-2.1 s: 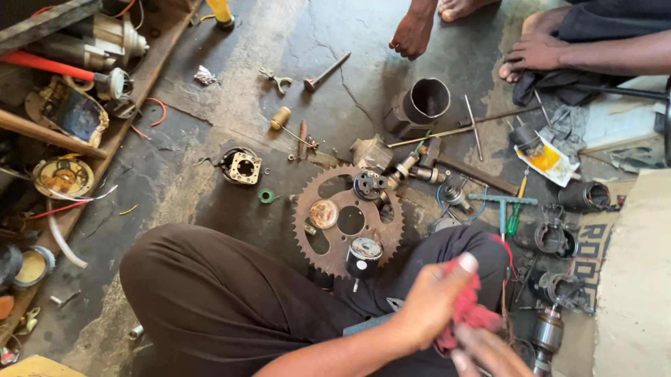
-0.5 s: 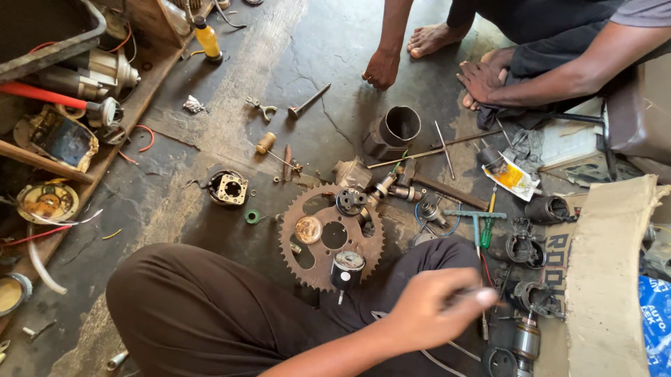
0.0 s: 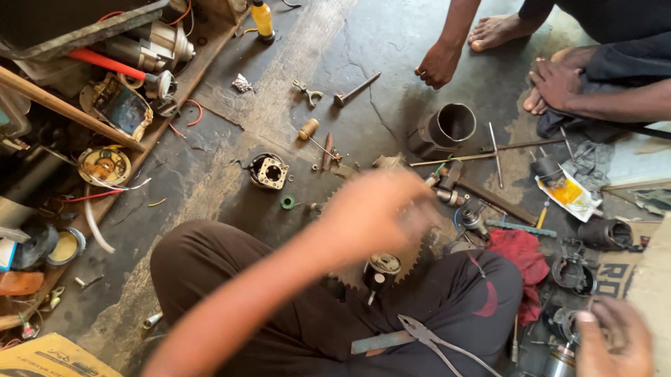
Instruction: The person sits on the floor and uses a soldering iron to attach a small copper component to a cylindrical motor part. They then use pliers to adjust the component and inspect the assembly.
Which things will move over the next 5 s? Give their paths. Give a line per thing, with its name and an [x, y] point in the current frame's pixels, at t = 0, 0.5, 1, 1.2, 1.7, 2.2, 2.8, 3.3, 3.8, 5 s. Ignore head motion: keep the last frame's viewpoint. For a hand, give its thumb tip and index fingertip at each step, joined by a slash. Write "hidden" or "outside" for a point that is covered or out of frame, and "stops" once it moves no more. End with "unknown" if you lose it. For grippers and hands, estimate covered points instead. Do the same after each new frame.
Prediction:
small copper contact piece: [337, 157] hidden hidden hidden [356, 127] [421, 258] [459, 283] [455, 286] [452, 278] [425, 278]
folded brown sandpaper: [327, 151] hidden hidden hidden [348, 121] [375, 167] [419, 243] [423, 223] [425, 208] [430, 250]
left hand: [418, 219]/[419, 206] [343, 156]/[346, 152] [331, 151]/[332, 147] [334, 150]/[333, 147] [356, 134]/[351, 115] [407, 259]/[409, 243] [392, 235]/[404, 221] [397, 235]/[411, 217] [410, 242]/[429, 212] [408, 274]/[419, 268]
right hand: [582, 317]/[610, 307] [493, 307]/[515, 291] [486, 303]/[507, 284] [484, 302]/[504, 282] [485, 296]/[499, 281] [416, 270]/[426, 249] [474, 284]/[456, 275] [471, 291]/[458, 279] [458, 291]/[456, 275] [438, 261]/[439, 240]

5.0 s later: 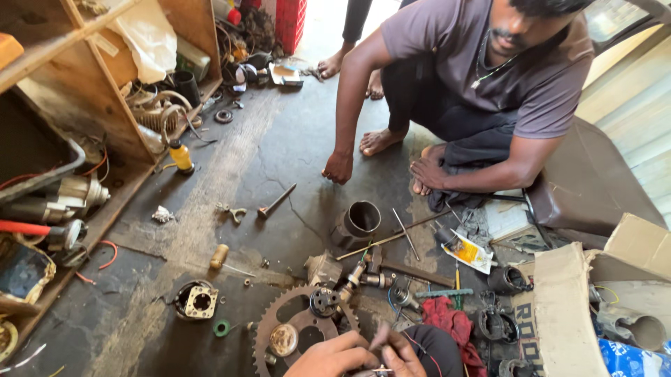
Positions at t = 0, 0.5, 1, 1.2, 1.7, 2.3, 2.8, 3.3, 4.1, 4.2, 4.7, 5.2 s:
small copper contact piece: [382, 371] [368, 342] [373, 361] [361, 363] outside outside outside [355, 376] [354, 374] outside [354, 371] [361, 376]
folded brown sandpaper: [380, 337] [401, 369] [394, 372] outside outside outside outside outside outside outside outside [374, 367]
left hand: [363, 373]/[371, 362] [340, 365]/[356, 330] outside/[369, 350] [365, 376]/[368, 355] outside/[363, 366] outside/[356, 371] outside/[352, 368] stops
right hand: [391, 347]/[386, 323] [414, 366]/[395, 338] [391, 370]/[384, 357] [391, 372]/[375, 358] outside/[386, 369] [379, 376]/[375, 367] [376, 371]/[376, 364] [377, 369]/[381, 360] [375, 371]/[380, 361] [376, 374]/[381, 363] outside/[378, 368] [387, 352]/[390, 343]

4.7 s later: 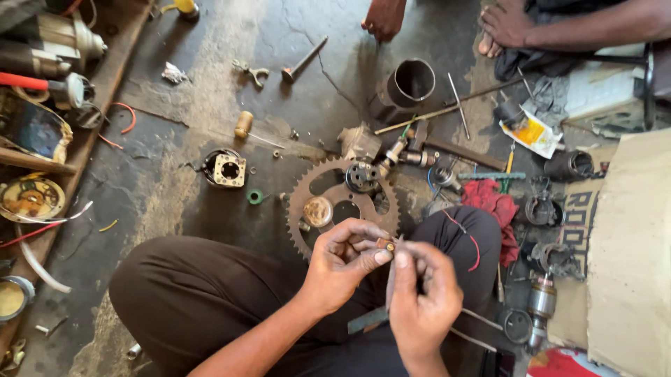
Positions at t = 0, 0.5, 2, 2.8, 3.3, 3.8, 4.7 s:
folded brown sandpaper: [393, 274] [406, 243] [404, 255] [396, 267] [402, 270] [403, 262] [404, 274]
left hand: [384, 258]/[382, 237] [386, 258]/[384, 238] [383, 250]/[379, 229] [384, 252]/[380, 233] [381, 249]/[376, 229] [390, 257]/[386, 236] [398, 262]/[397, 242]
right hand: [406, 252]/[411, 244] [422, 231]/[426, 223] [411, 257]/[418, 237] [404, 248]/[407, 237] [413, 256]/[415, 242] [409, 248]/[412, 239] [420, 250]/[425, 240]

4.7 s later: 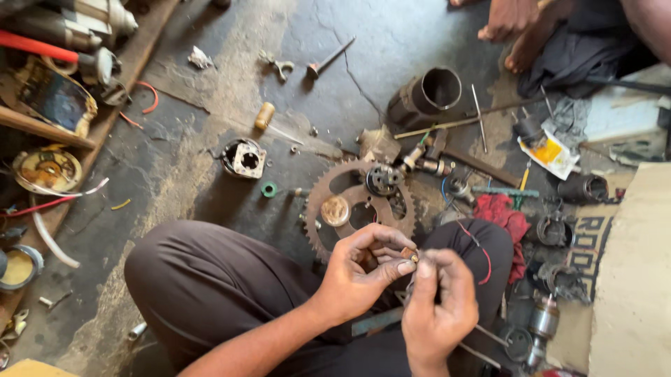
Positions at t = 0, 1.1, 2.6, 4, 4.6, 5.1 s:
small copper contact piece: [410, 254] [420, 252] [377, 204] [373, 197] stops
folded brown sandpaper: [412, 281] [424, 275] [434, 258] [400, 225] stops
green solder wire spool: [268, 190] [268, 190] [268, 190] hidden [368, 229] [375, 237]
left hand: [409, 268]/[409, 248] [420, 265]/[418, 242] [372, 209]/[372, 196] [284, 176]/[279, 170] [368, 238]/[373, 215] [389, 253]/[389, 238]
right hand: [431, 258]/[437, 249] [441, 255]/[448, 246] [438, 248]/[440, 241] [436, 237]/[440, 227] [417, 251]/[420, 232] [402, 249]/[402, 239]

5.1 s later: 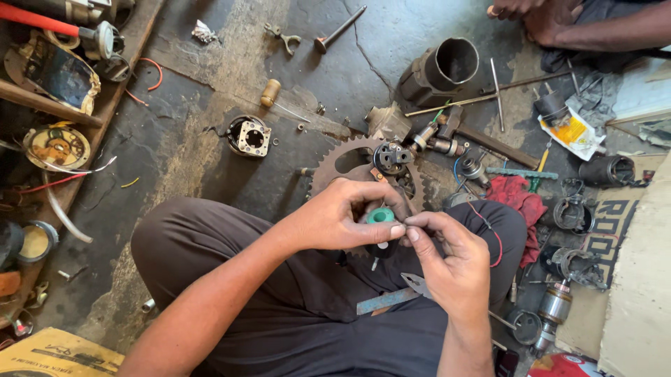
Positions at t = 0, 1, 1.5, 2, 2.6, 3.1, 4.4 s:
green solder wire spool: [381, 218] [367, 203] [348, 179] [340, 165] [331, 154] [298, 136] [341, 172]
soldering iron with red handle: hidden hidden outside outside outside outside [636, 183]
left hand: [396, 234]/[396, 219] [389, 207]/[388, 210] [372, 180]/[372, 188] [363, 164]/[361, 173] [353, 153]/[354, 160] [324, 133]/[327, 142] [364, 181]/[360, 177]
right hand: [410, 231]/[410, 221] [417, 209]/[427, 198] [463, 162]/[475, 148] outside outside outside outside

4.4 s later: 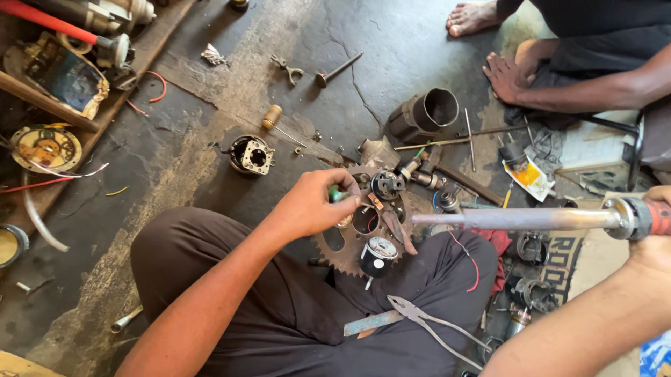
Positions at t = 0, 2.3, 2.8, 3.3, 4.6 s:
green solder wire spool: [338, 195] [358, 226] stops
soldering iron with red handle: [587, 219] [547, 255] [544, 255] [542, 255] [538, 253]
left hand: [356, 205]/[351, 201] [374, 240]/[369, 227] stops
right hand: [630, 195]/[639, 203] [662, 281]/[642, 283] unknown

